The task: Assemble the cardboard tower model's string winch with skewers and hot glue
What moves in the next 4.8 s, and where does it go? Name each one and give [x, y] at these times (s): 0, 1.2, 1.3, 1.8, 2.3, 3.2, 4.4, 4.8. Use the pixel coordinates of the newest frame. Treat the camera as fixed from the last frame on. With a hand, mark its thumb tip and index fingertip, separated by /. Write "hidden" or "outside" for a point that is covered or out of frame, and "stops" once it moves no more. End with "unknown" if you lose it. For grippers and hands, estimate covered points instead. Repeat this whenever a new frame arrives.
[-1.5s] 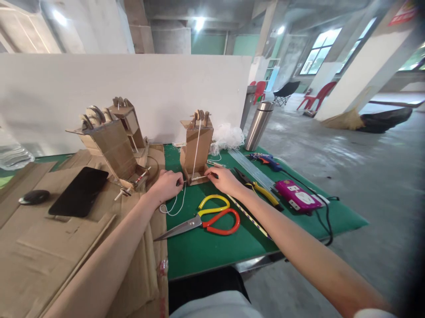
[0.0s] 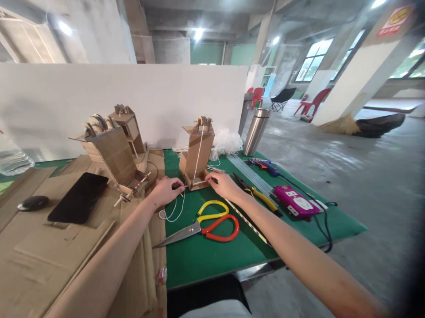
left hand: [185, 188]/[184, 189] [187, 194]/[185, 192] [187, 194]/[185, 193] [187, 193]/[185, 192] [186, 192]/[185, 193] [186, 190]/[184, 190] [183, 178]/[183, 179] [218, 206]/[205, 208]
right hand: [210, 180]/[205, 182] [206, 182]/[206, 183] [206, 183]/[206, 184] [207, 182]/[206, 183] [207, 183]/[206, 184] [206, 182]/[206, 183] [207, 178]/[205, 178] [213, 206]/[208, 206]

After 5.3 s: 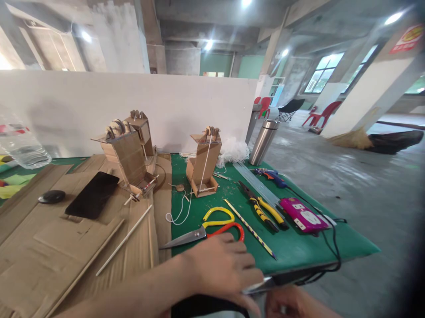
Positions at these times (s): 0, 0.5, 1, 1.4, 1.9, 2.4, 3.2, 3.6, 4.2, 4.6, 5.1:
small cardboard disc: hidden hidden [221, 186] [220, 186] [212, 187] [202, 188] [206, 188] [205, 188] [228, 185] stops
left hand: [264, 306]/[245, 275] [181, 187]/[182, 188] [180, 186]/[180, 187] [181, 184]/[181, 187] [186, 179]/[188, 182] [195, 185]/[197, 188] [202, 189]/[202, 189] [199, 189]/[199, 192] [200, 188]/[200, 189] [204, 188]/[206, 186] [198, 189]/[197, 189]

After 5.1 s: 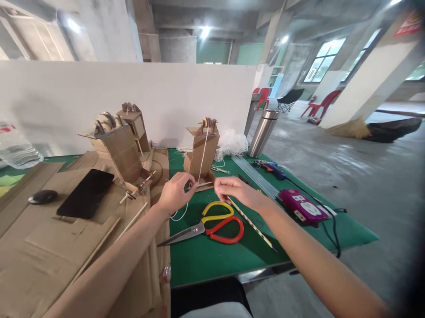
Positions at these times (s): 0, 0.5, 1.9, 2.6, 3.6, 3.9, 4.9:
short wooden skewer axle: [204, 184] [204, 184] [200, 182] [194, 180] [193, 172] [191, 178] [204, 181]
left hand: [196, 184]/[195, 185] [189, 189]/[197, 181] [193, 182]/[193, 183] [180, 176]/[182, 178] [175, 166]/[176, 171] [180, 166]/[182, 169] [198, 185]/[200, 186]
right hand: [216, 190]/[223, 198] [290, 295]/[289, 299] [206, 186]/[202, 183] [206, 186]/[203, 185] [205, 174]/[202, 176] [199, 185]/[199, 189] [213, 184]/[212, 184]

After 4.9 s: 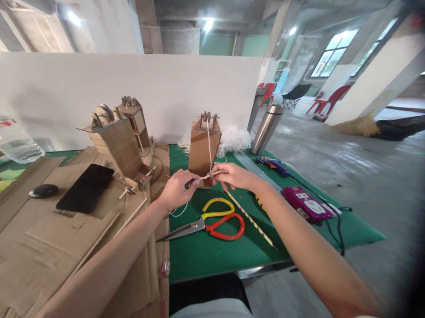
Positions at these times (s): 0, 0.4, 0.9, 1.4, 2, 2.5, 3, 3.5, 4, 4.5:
short wooden skewer axle: [205, 178] [206, 186] [209, 192] [209, 193] [210, 192] stops
left hand: [198, 181]/[200, 182] [200, 187]/[200, 188] [201, 194]/[200, 193] [200, 195]/[199, 195] [201, 196]/[200, 194] [200, 195]/[199, 195] [200, 193]/[198, 194] stops
right hand: [214, 180]/[212, 180] [217, 190]/[219, 187] [222, 194]/[222, 193] stops

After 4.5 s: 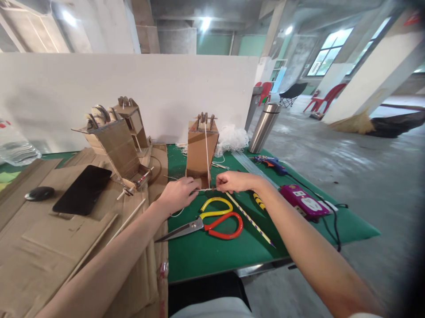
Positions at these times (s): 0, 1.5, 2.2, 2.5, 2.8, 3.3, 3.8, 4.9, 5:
short wooden skewer axle: [207, 189] [199, 173] [198, 178] [198, 179] stops
left hand: [197, 192]/[197, 191] [189, 175]/[192, 174] [183, 171]/[187, 174] [186, 172]/[189, 175] [185, 172]/[189, 174] [185, 172]/[189, 174] [185, 172]/[189, 175] [192, 178]/[190, 179] [192, 179]/[190, 180]
right hand: [220, 191]/[220, 191] [215, 174]/[218, 175] [212, 179]/[209, 179] [212, 179]/[209, 179] [212, 179]/[210, 179] [212, 179]/[210, 179] [212, 179]/[210, 179] [211, 179]/[215, 176] [212, 180]/[216, 180]

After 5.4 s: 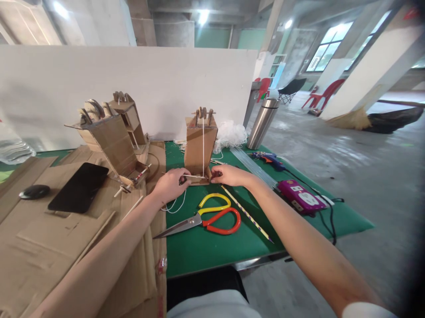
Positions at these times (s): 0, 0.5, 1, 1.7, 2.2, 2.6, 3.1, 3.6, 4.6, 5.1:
short wooden skewer axle: [195, 177] [195, 178] [197, 176] [195, 174] [197, 171] [199, 168] [199, 176] [199, 176] [197, 181] [196, 181]
left hand: [189, 182]/[190, 178] [187, 181]/[188, 178] [188, 177]/[188, 178] [178, 170]/[181, 172] [187, 169]/[189, 170] [189, 175]/[189, 169] [188, 186]/[188, 175] [185, 188]/[188, 175] [183, 181]/[186, 174] [182, 181]/[183, 174]
right hand: [212, 182]/[213, 180] [214, 181]/[214, 181] [209, 178]/[210, 175] [209, 177]/[215, 178] [209, 169]/[209, 169] [214, 166]/[216, 165] [214, 168]/[215, 169] [211, 170]/[212, 172] [210, 173]/[209, 169] [209, 174]/[208, 169]

